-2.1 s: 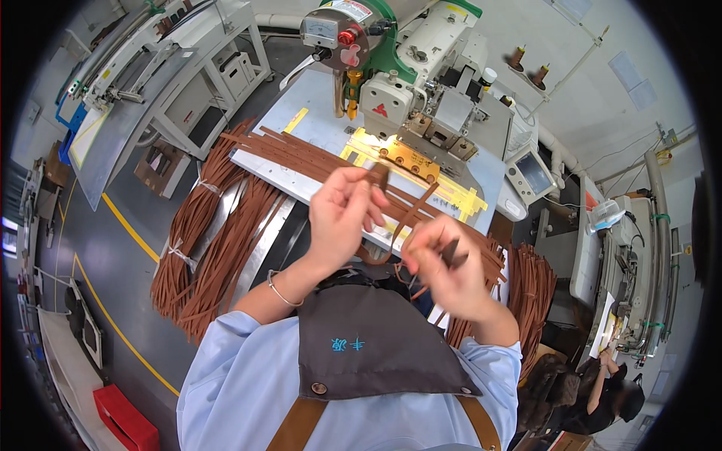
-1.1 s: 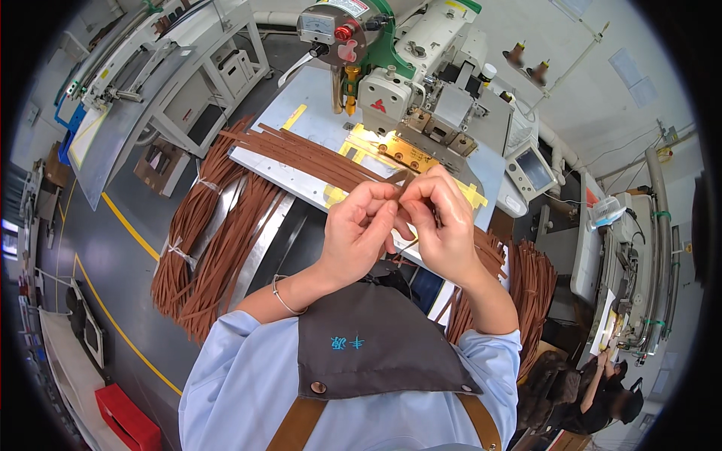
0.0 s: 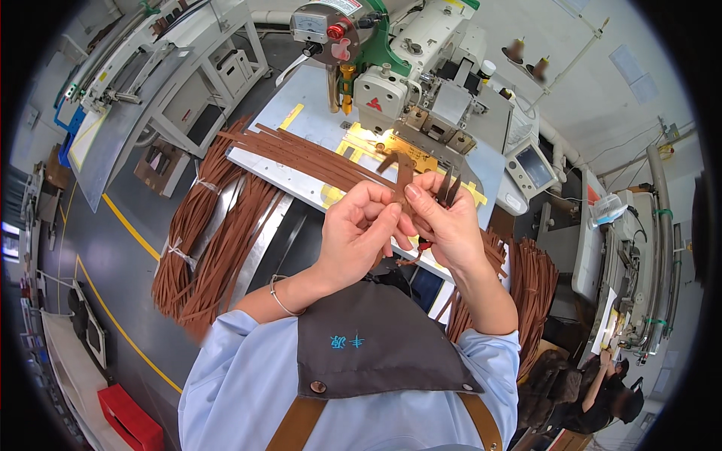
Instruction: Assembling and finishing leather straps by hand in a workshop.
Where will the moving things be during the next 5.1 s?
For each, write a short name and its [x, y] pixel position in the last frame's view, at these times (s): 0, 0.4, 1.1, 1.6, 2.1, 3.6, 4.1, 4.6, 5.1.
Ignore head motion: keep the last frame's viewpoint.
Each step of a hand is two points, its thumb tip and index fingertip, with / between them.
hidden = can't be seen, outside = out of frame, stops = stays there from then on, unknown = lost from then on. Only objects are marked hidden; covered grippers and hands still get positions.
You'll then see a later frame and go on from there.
small metal thread snips: [444, 197] [446, 196] [436, 231] [447, 211] [426, 200] [429, 198] [425, 207] [422, 213] [422, 217]
left hand: [393, 206]/[397, 202] [394, 209]/[402, 205] [391, 203]/[401, 194] [393, 202]/[401, 196] [392, 206]/[401, 201] [404, 208]/[403, 201] [402, 214]/[402, 212] [400, 221]/[401, 216] [401, 221]/[401, 217]
right hand: [412, 189]/[409, 193] [411, 191]/[410, 194] [411, 214]/[422, 207] [429, 205]/[444, 187] [431, 211]/[435, 193] [443, 202]/[444, 193] [447, 215]/[445, 201] [437, 219]/[435, 206] [435, 224]/[433, 207]

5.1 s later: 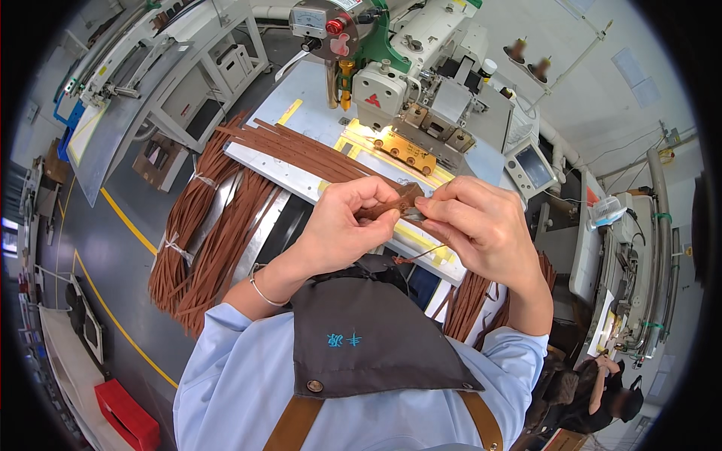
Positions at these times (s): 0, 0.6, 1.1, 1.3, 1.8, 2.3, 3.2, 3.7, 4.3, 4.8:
brown leather strap loop: [400, 205] [406, 206] [411, 202] [410, 199] [413, 200] [416, 207] [408, 212] [407, 213] [401, 214] [406, 221]
small metal thread snips: [419, 215] [424, 215] [429, 216] [432, 206] [430, 206] [461, 204] [433, 259] [430, 262] [457, 249] [458, 222]
left hand: [397, 219]/[397, 214] [402, 222]/[404, 216] [407, 211]/[410, 207] [406, 210]/[409, 206] [411, 211]/[412, 206] [408, 219]/[408, 214] [395, 222]/[397, 223] [391, 221]/[400, 225] [392, 226]/[394, 218] [399, 231]/[404, 222]
right hand: [432, 222]/[429, 205] [435, 224]/[436, 208] [430, 228]/[433, 213] [436, 218]/[440, 199] [439, 214]/[444, 205] [429, 213]/[427, 182] [417, 216]/[430, 215] [416, 218]/[427, 216] [422, 217]/[425, 211] [421, 223]/[425, 215]

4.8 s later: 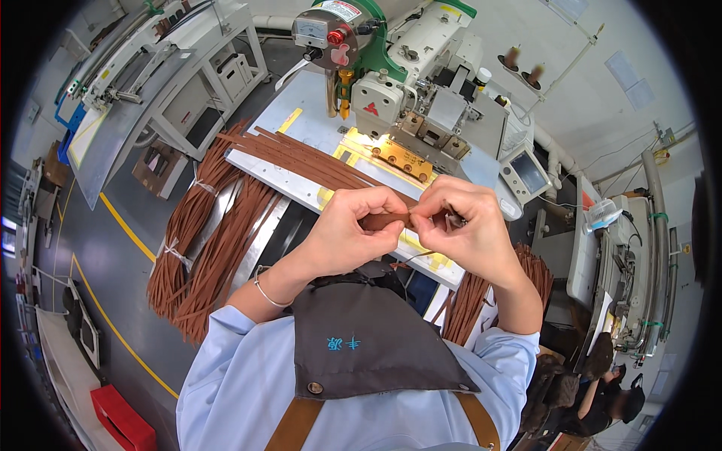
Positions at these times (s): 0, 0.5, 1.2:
small metal thread snips: [453, 220] [458, 218] [420, 248]

